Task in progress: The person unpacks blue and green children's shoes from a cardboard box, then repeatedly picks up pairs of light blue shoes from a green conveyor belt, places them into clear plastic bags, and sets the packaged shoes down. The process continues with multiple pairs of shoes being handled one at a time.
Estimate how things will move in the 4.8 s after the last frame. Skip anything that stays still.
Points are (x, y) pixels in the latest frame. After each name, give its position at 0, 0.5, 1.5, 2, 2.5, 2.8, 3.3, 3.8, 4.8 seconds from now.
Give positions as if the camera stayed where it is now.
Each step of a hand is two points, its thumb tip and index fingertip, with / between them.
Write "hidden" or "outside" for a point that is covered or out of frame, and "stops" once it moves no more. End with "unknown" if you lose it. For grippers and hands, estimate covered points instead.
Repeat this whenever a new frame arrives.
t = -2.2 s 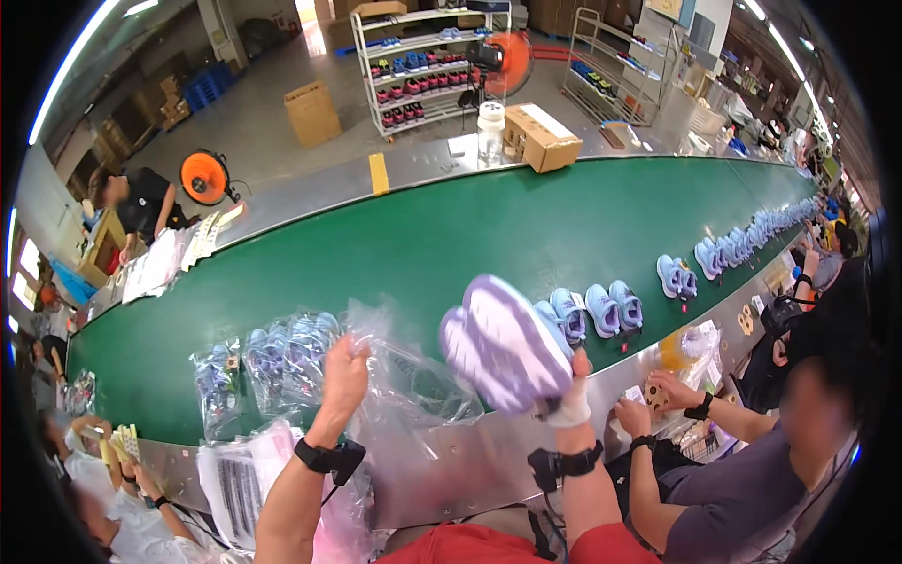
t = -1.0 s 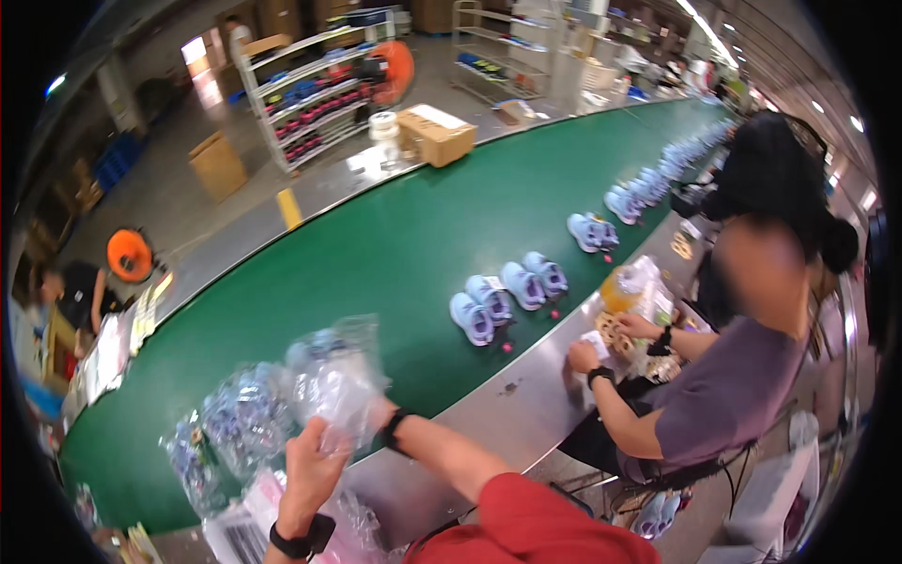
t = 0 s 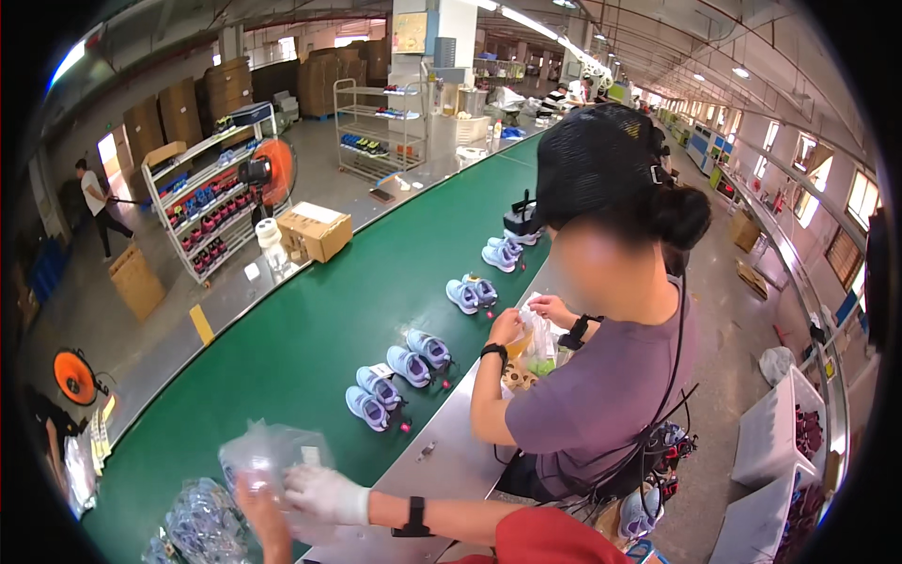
pair of light blue shoes: (374, 398) (374, 398) (322, 474) (320, 506) (286, 472) (254, 457) stops
clear plastic bag: (282, 468) (272, 512) (295, 495) (331, 470) (286, 468) (255, 458) stops
clear plastic bag: hidden hidden hidden hidden hidden hidden (268, 500) (294, 511) (282, 539)
left hand: (264, 487)/(252, 471) (255, 488)/(252, 484) (259, 459)/(260, 452) (361, 460)/(363, 459) (288, 512)/(281, 504) (236, 508)/(232, 500) (237, 488)/(240, 481) (237, 492)/(237, 484) (243, 524)/(243, 512)
right hand: (303, 505)/(292, 491) (303, 520)/(303, 508) (345, 462)/(347, 461) (362, 542)/(349, 532) (276, 489)/(275, 478) (281, 510)/(281, 501) (279, 500)/(290, 508) (297, 497)/(298, 495) (311, 512)/(317, 517)

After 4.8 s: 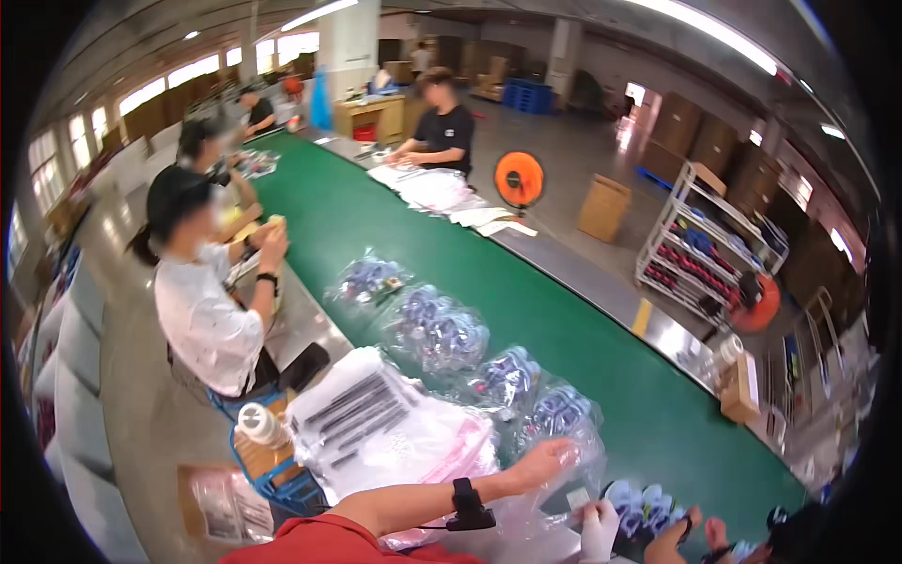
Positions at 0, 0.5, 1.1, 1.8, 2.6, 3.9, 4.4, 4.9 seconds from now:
pair of light blue shoes: (627, 505) (627, 505) (627, 505) (627, 505) (627, 505) (572, 508) (567, 488) (575, 423)
clear plastic bag: (557, 486) (542, 487) (513, 478) (523, 485) (528, 470) (570, 472) (574, 488) (577, 425)
left hand: (577, 457)/(581, 451) (555, 466)/(554, 463) (505, 460)/(511, 454) (505, 475)/(518, 464) (532, 447)/(525, 448) (591, 481)/(581, 478) (547, 522)/(549, 519) (561, 452)/(556, 454)
right hand: (589, 507)/(584, 513) (554, 500)/(554, 496) (501, 499)/(503, 494) (499, 510)/(501, 503) (511, 497)/(514, 487) (542, 509)/(542, 508) (541, 505)/(541, 506) (531, 436)/(533, 438)

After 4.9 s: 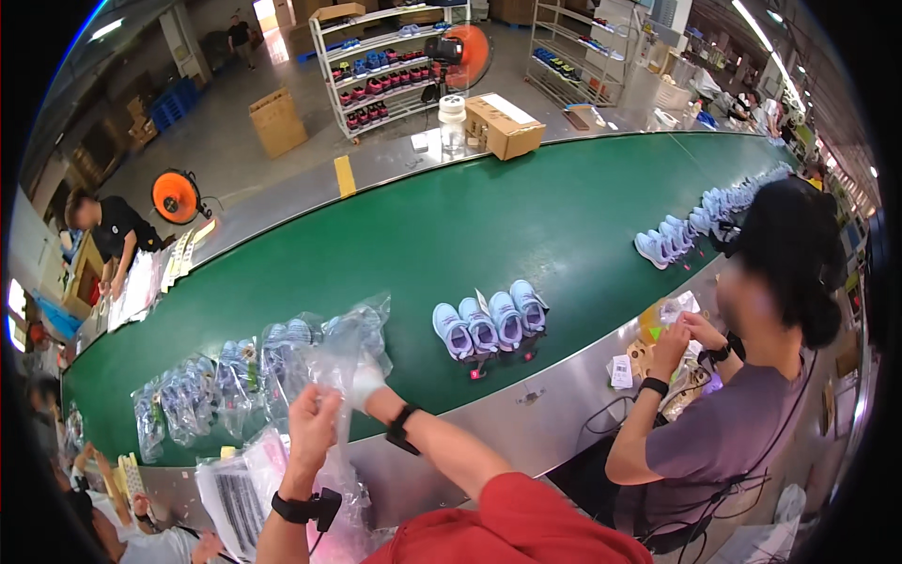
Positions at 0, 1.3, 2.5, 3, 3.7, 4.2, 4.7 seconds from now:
pair of light blue shoes: (352, 338) (314, 366) stops
pair of light blue shoes: (465, 327) (465, 327) (421, 346) (396, 416) (408, 408) (348, 324) (331, 331)
clear plastic bag: (354, 338) (315, 371) stops
clear plastic bag: (327, 388) (420, 444) (340, 405) (367, 410) (407, 420) (351, 327) (338, 340)
clear plastic bag: hidden hidden hidden hidden hidden (329, 443) (374, 445)
left hand: (336, 400)/(337, 403) (445, 514)/(446, 516) (285, 404)/(294, 412) (345, 404)/(346, 413) (382, 485)/(380, 481) (315, 395)/(316, 404) (370, 405)/(378, 402)
right hand: (337, 388)/(345, 384) (390, 411)/(383, 398) (407, 371)/(421, 362) (394, 442)/(410, 431) (389, 431)/(402, 419) (335, 382)/(343, 372) (406, 412)/(411, 414)

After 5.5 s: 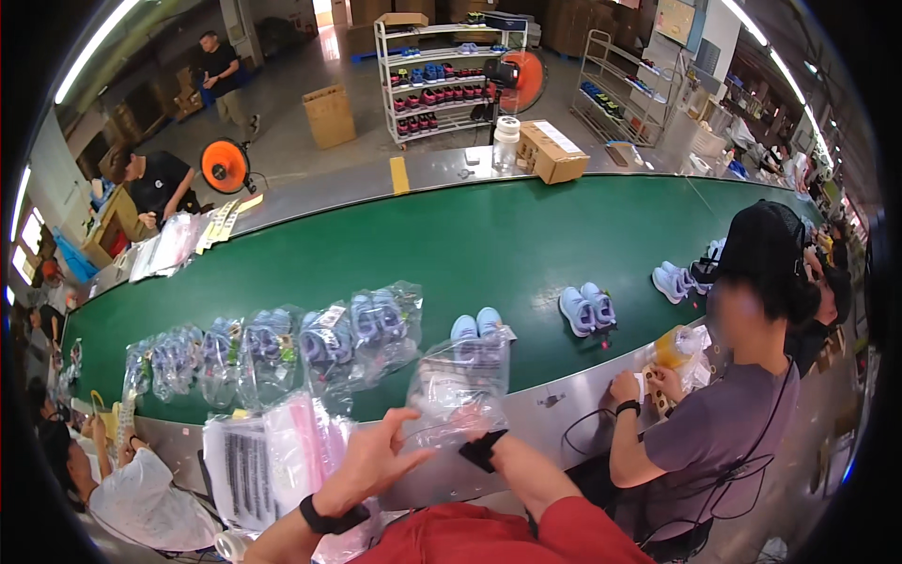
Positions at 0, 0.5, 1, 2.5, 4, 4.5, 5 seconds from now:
pair of light blue shoes: (478, 333) (478, 333) (455, 337) (405, 290) (356, 320) stops
clear plastic bag: (458, 392) (411, 394) (386, 398) (418, 308) (369, 324) stops
bunch of clear plastic bags with pink strips: hidden hidden hidden hidden (305, 472) (287, 469) (274, 487)
left hand: (419, 447)/(413, 427) (384, 369)/(385, 355) (364, 372)/(361, 360) (426, 395)/(422, 364) (291, 469)/(292, 461) (293, 487)/(284, 490) (260, 506)/(266, 502)
right hand: (415, 393)/(416, 377) (455, 370)/(454, 362) (454, 355)/(461, 354) (399, 314)/(413, 309) (296, 464)/(289, 433) (297, 491)/(279, 460) (299, 486)/(284, 472)

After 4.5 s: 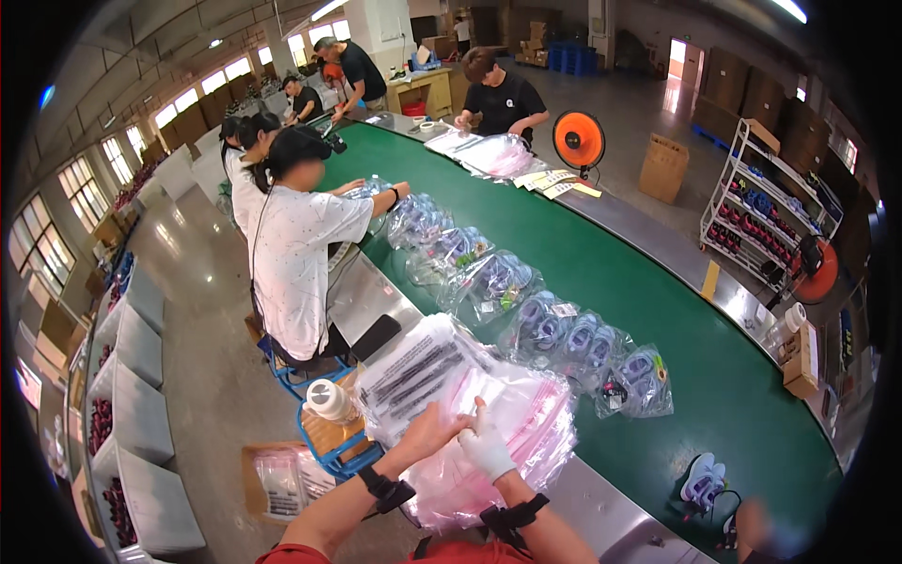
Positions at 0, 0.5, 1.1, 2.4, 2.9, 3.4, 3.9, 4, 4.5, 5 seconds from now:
pair of light blue shoes: (703, 481) (703, 481) (703, 481) (703, 481) (690, 464) (708, 460) (643, 445) (648, 448) (691, 404) (775, 424)
clear plastic bag: hidden hidden hidden (803, 447) (790, 419) (724, 434) (682, 440) (672, 458) (710, 409) (787, 431)
bunch of clear plastic bags with pink strips: (476, 409) (440, 404) (511, 354) (641, 397) (643, 398) (642, 394) (687, 412) (693, 502) (678, 439) (639, 448)
left hand: (465, 425)/(445, 414) (411, 403)/(416, 404) (518, 350)/(520, 367) (643, 394)/(633, 398) (641, 406)/(635, 405) (649, 399)/(641, 401) (688, 433)/(684, 430) (673, 515)/(675, 510) (660, 476)/(658, 462) (642, 423)/(642, 428)
right hand: (467, 431)/(480, 398) (485, 434)/(481, 412) (524, 411)/(522, 399) (632, 465)/(627, 462) (658, 482)/(669, 480) (729, 487)/(713, 465) (576, 483)/(589, 467) (584, 491)/(592, 476) (630, 397)/(641, 391) (642, 446)/(622, 450)

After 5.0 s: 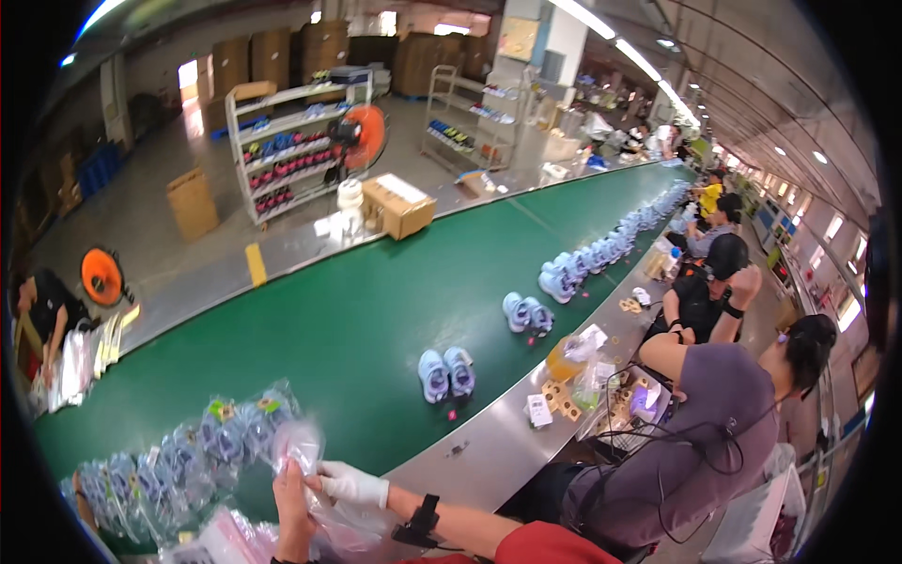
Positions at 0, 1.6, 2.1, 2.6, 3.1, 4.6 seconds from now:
pair of light blue shoes: (447, 374) (429, 380) (405, 419) (325, 512) (315, 454) (258, 444)
clear plastic bag: hidden (330, 460) (330, 471) (311, 488) (315, 454) (258, 453)
bunch of clear plastic bags with pink strips: (313, 472) (293, 420) (291, 431) (328, 411) (367, 453) (348, 497)
left hand: (285, 462)/(295, 458) (286, 431)/(287, 443) (288, 425)/(294, 434) (347, 442)/(347, 443) (388, 492)/(382, 487) (430, 544)/(425, 538)
right hand: (305, 477)/(310, 486) (412, 417)/(420, 406) (473, 398)/(423, 400) (352, 545)/(350, 532) (322, 467)/(327, 455) (335, 507)/(342, 500)

